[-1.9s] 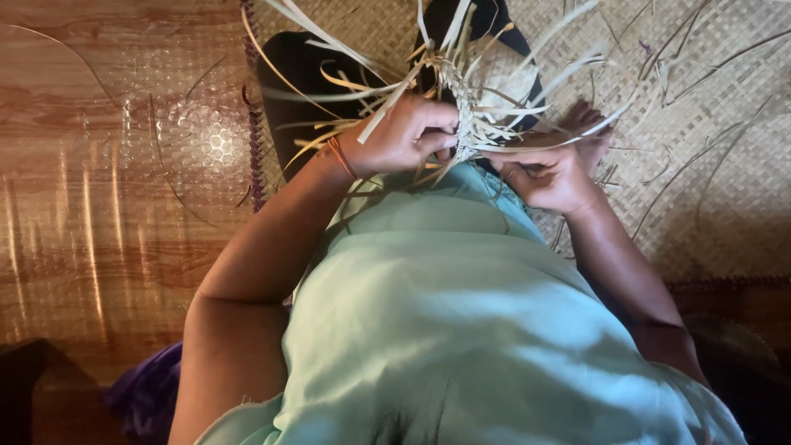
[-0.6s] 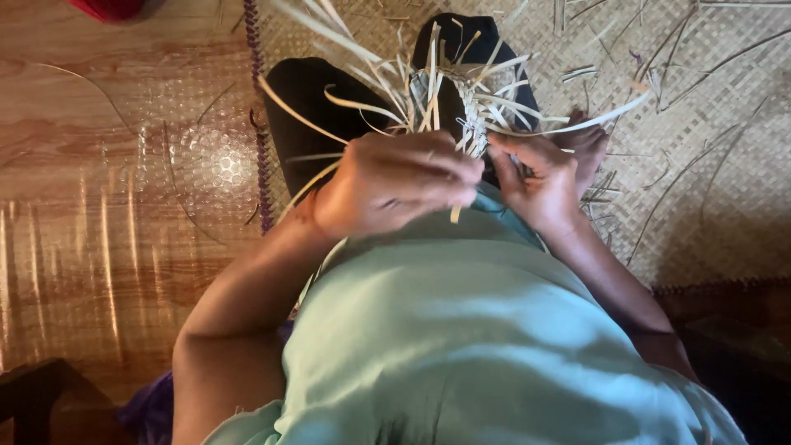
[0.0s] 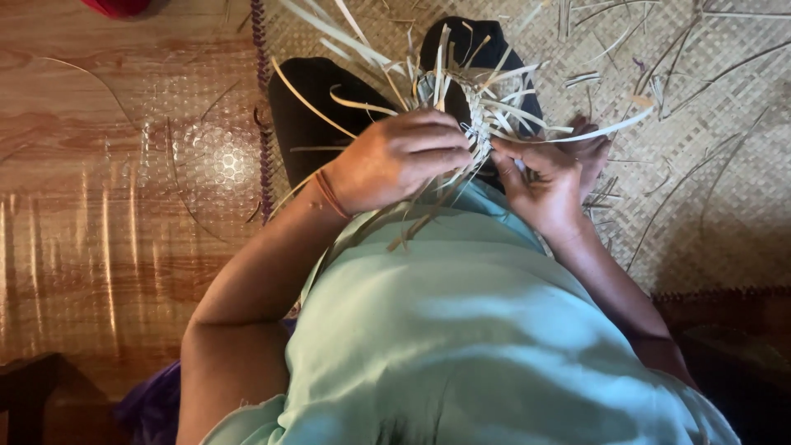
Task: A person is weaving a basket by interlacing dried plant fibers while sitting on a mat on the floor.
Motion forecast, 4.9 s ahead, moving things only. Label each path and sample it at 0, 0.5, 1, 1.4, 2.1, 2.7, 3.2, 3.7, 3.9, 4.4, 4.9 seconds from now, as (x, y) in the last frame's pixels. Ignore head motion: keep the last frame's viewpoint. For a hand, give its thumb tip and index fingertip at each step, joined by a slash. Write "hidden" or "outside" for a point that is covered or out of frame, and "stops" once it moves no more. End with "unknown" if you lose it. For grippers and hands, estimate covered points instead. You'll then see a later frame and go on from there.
left hand: (457, 150)/(476, 159) (473, 177)/(476, 172) (448, 154)/(455, 152) (448, 151)/(456, 144) (468, 156)/(464, 139) (461, 165)/(439, 176) (463, 164)/(446, 168) (460, 159)/(446, 165) (462, 160)/(447, 166) (460, 165)/(444, 170) (455, 164)/(442, 171)
right hand: (500, 152)/(496, 141) (495, 164)/(493, 149) (488, 165)/(489, 154) (489, 166)/(489, 156) (488, 169)/(484, 160) (489, 175)/(484, 171) (488, 163)/(468, 162) (515, 167)/(467, 158) (497, 179)/(482, 164) (514, 172)/(478, 166) (509, 176)/(479, 167)

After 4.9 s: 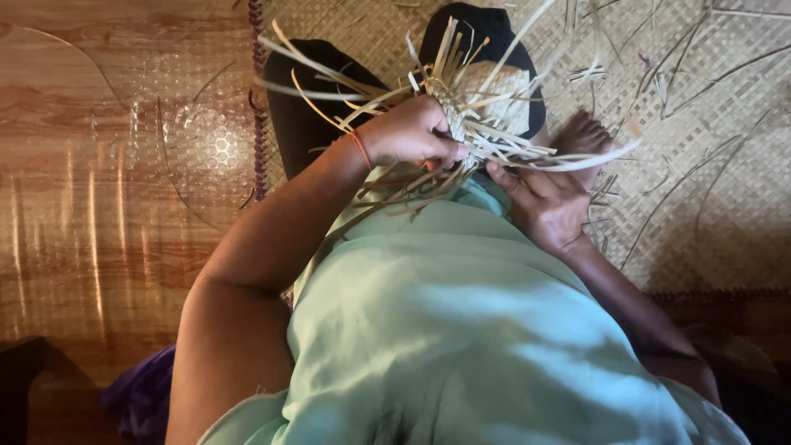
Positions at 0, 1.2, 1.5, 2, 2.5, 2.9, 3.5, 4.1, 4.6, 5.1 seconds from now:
partly woven straw basket: (478, 106) (476, 102) (469, 90) (474, 86) (472, 80) (466, 74) (467, 90) (470, 94) (473, 93) (471, 105)
small white-handled weaving needle: hidden hidden (521, 161) (539, 177) (553, 175) (593, 183) (481, 142) (535, 166) (588, 190) (504, 142)
left hand: (461, 158)/(446, 164) (458, 155)/(446, 161) (449, 137)/(431, 148) (458, 126)/(444, 149) (449, 111)/(439, 127) (439, 92)/(450, 92) (447, 105)/(444, 127) (449, 113)/(447, 129) (449, 115)/(449, 126) (457, 121)/(443, 144)
right hand: (515, 172)/(485, 162) (509, 180)/(494, 170) (547, 183)/(532, 164) (565, 198)/(554, 181) (575, 199)/(569, 175) (585, 187)/(588, 162) (485, 153)/(484, 146) (488, 147)/(494, 152) (603, 163)/(584, 155) (499, 149)/(497, 138)

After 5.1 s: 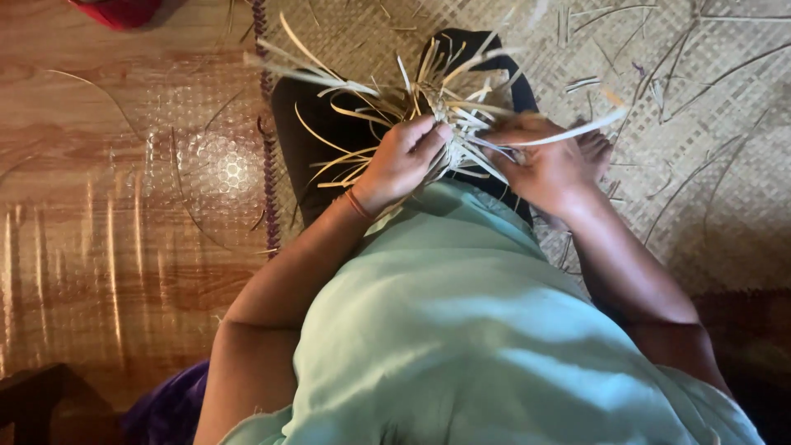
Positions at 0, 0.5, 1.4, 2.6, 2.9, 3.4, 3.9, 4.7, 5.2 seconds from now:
small white-handled weaving needle: (494, 147) (499, 147) (492, 129) (485, 152) (506, 141) (538, 84) (574, 166) hidden hidden
left hand: (447, 130)/(437, 153) (456, 139)/(440, 152) (442, 118)/(437, 145) (453, 137)/(437, 162) (450, 133)/(433, 156) (451, 104)/(446, 121) (429, 109)/(423, 110) (445, 129)/(448, 151) (444, 138)/(443, 158)
right hand: (490, 154)/(487, 143) (507, 156)/(505, 143) (483, 133)/(485, 123) (466, 156)/(474, 153) (489, 142)/(492, 142) (521, 95)/(530, 79) (564, 120)/(565, 86) (487, 169)/(474, 163) (499, 176)/(485, 171)

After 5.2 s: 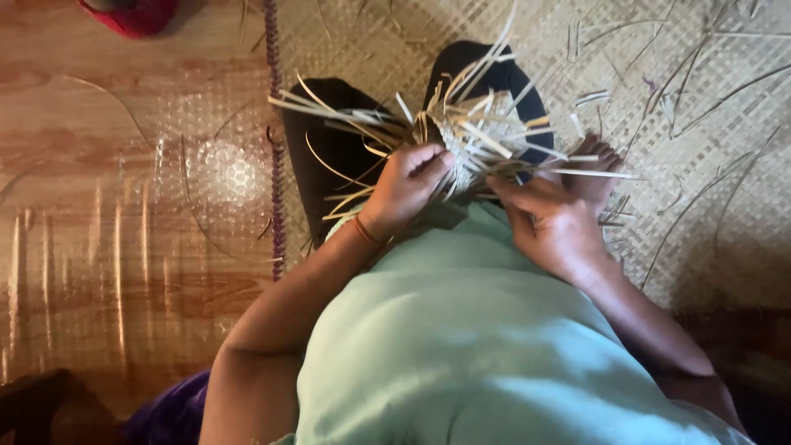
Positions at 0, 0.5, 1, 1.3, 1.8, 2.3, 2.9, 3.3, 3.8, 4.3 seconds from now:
left hand: (453, 156)/(452, 176) (450, 151)/(453, 172) (449, 153)/(452, 176) (446, 150)/(452, 169) (446, 150)/(452, 168) (452, 151)/(456, 170) (461, 156)/(459, 171) (463, 148)/(453, 178) (465, 155)/(458, 178) (471, 156)/(454, 184)
right hand: (508, 196)/(493, 191) (509, 195)/(489, 183) (508, 192)/(487, 184) (513, 193)/(491, 190) (514, 189)/(490, 180) (512, 192)/(492, 182) (509, 187)/(488, 187) (494, 182)/(487, 178) (497, 185)/(485, 181) (496, 193)/(488, 182)

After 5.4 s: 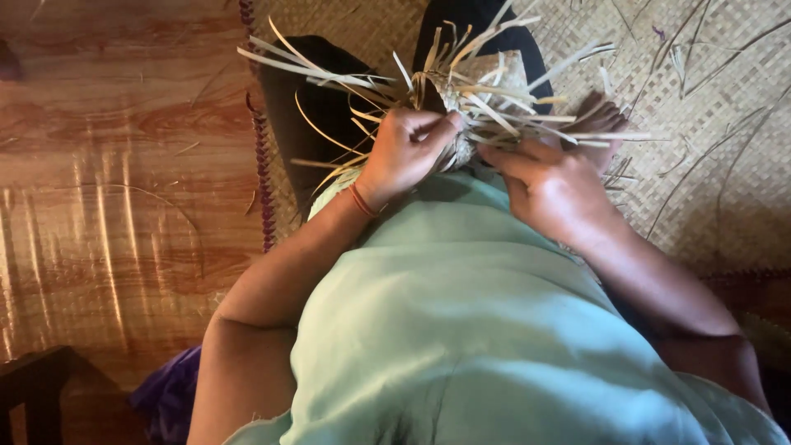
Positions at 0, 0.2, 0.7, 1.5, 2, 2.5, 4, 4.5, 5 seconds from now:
left hand: (457, 111)/(438, 160) (453, 113)/(438, 156) (447, 133)/(440, 138) (443, 138)/(441, 145) (453, 131)/(463, 119) (457, 127)/(464, 117) (455, 129)/(467, 141) (465, 136)/(450, 148) (466, 111)/(451, 146)
right hand: (509, 160)/(488, 159) (494, 162)/(476, 156) (500, 162)/(481, 153) (509, 157)/(484, 147) (515, 160)/(483, 137) (513, 150)/(486, 139) (513, 142)/(505, 138) (500, 145)/(497, 140) (490, 139)/(486, 142)

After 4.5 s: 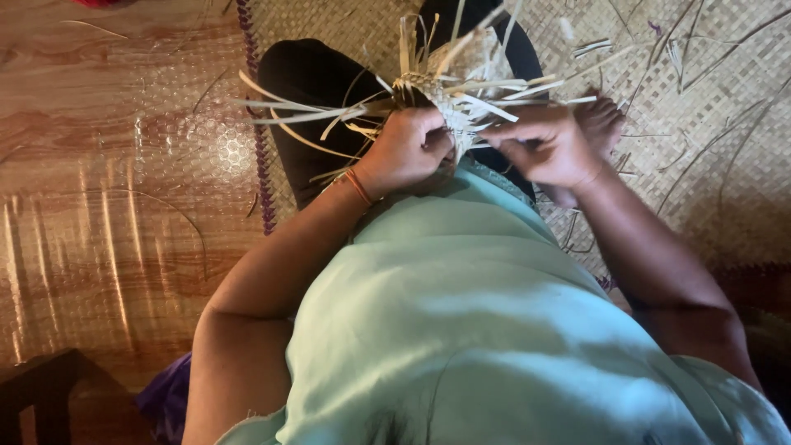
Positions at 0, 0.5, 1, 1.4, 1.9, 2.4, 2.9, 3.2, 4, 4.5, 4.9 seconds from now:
small white-handled weaving needle: (482, 140) (479, 130) (475, 120) (487, 124) (478, 125) (489, 136) (486, 140) (492, 147) (494, 139) (490, 142) (496, 147)
left hand: (457, 136)/(443, 148) (456, 111)/(443, 146) (430, 101)/(443, 89) (453, 128)/(463, 124) (439, 181)/(448, 164) (444, 131)/(450, 118) (448, 133)/(452, 120) (454, 134)/(469, 100) (447, 134)/(428, 122) (454, 136)/(446, 134) (469, 139)/(449, 160)
right hand: (493, 143)/(489, 139) (482, 137)/(478, 141) (498, 127)/(489, 127) (497, 128)/(490, 126) (497, 133)/(490, 132) (486, 137)/(482, 133) (485, 143)/(478, 141) (482, 144)/(477, 142) (492, 138)/(491, 133) (490, 144)/(488, 135) (490, 152)/(488, 148)

